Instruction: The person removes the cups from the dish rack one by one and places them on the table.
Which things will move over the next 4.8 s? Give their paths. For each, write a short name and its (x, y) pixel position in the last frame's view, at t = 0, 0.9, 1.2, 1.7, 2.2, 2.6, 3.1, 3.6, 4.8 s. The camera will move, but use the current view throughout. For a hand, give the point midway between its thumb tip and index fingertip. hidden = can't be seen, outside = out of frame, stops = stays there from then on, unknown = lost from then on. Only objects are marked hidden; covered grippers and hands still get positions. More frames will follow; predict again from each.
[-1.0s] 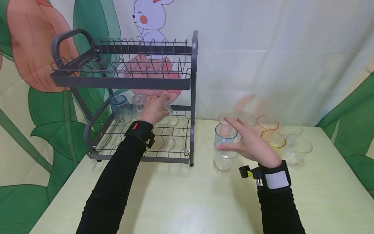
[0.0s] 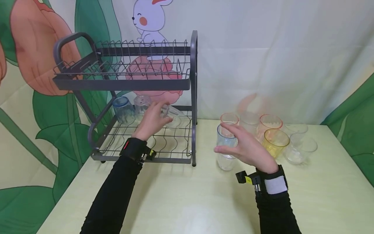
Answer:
clear faceted cup: (173, 117) (169, 120) (170, 121) (179, 125) (189, 129) (194, 130) (196, 132) (201, 133) (256, 131)
left hand: (169, 112) (164, 116) (161, 117) (167, 120) (176, 121) (182, 122) (184, 124) (187, 127) (160, 116)
right hand: (210, 133) (209, 133) (207, 134) (201, 133) (197, 130) (199, 128) (197, 129) (200, 131) (243, 128)

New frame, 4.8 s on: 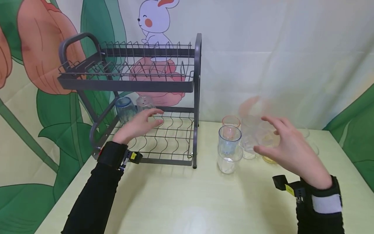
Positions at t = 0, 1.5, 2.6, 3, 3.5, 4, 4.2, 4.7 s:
clear faceted cup: (258, 135) (252, 162) stops
clear faceted cup: (145, 105) (149, 108) (149, 107) (150, 107) (150, 108) (154, 109) (156, 111) (159, 112)
left hand: (163, 117) (155, 99) (155, 103) (154, 103) (155, 105) (156, 105) (157, 106) (159, 107)
right hand: (246, 131) (238, 152) (237, 152) (235, 149) (237, 145) (235, 142) stops

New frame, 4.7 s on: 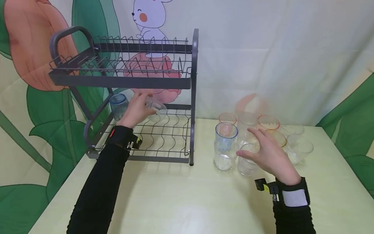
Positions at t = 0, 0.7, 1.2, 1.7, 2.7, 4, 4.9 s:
clear faceted cup: (155, 110) (154, 118) (160, 120) (162, 123) (172, 127) (191, 131) (194, 133)
left hand: (155, 105) (151, 114) (158, 117) (158, 118) (164, 121) (177, 124) (180, 125)
right hand: (233, 138) (232, 133) (228, 129) (218, 129) (201, 129) (193, 127) (196, 127)

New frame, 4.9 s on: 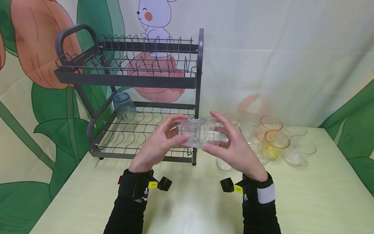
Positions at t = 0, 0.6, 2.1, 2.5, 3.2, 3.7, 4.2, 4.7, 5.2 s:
clear faceted cup: (198, 133) (200, 135) (223, 137) (233, 138) (261, 142) (278, 149) (285, 155) (284, 161) (278, 163)
left hand: (184, 125) (186, 128) (155, 113) (144, 106) (134, 97) (136, 99) (134, 101) (131, 101) (130, 102)
right hand: (200, 127) (202, 130) (220, 131) (228, 133) (250, 135) (267, 138) (271, 142) (266, 147) (259, 150)

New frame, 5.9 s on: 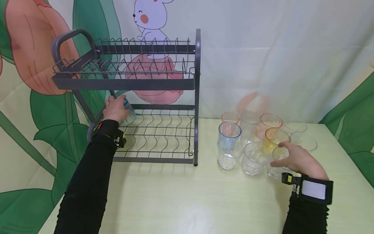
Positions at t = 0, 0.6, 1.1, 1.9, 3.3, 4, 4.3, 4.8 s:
translucent blue cup: (127, 111) (127, 112) (133, 112) (142, 114) (151, 123) (172, 123) (181, 126) (193, 128)
left hand: (130, 104) (129, 103) (132, 104) (138, 106) (141, 116) (159, 116) (166, 117) (176, 119)
right hand: (260, 150) (260, 144) (257, 139) (245, 134) (221, 132) (209, 132) (202, 132) (201, 131)

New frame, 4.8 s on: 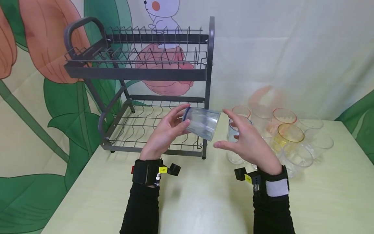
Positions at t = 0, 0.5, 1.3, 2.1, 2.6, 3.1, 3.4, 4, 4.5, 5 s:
translucent blue cup: (202, 123) (206, 123) (219, 124) (228, 127) (246, 126) (270, 127) (290, 130) (325, 138) (342, 153) (326, 163)
left hand: (185, 113) (189, 113) (201, 116) (207, 120) (205, 123) (199, 122) (190, 120) (184, 120) (183, 124) (184, 124)
right hand: (210, 126) (211, 126) (219, 123) (225, 125) (240, 123) (260, 123) (275, 124) (305, 130) (324, 143) (306, 149)

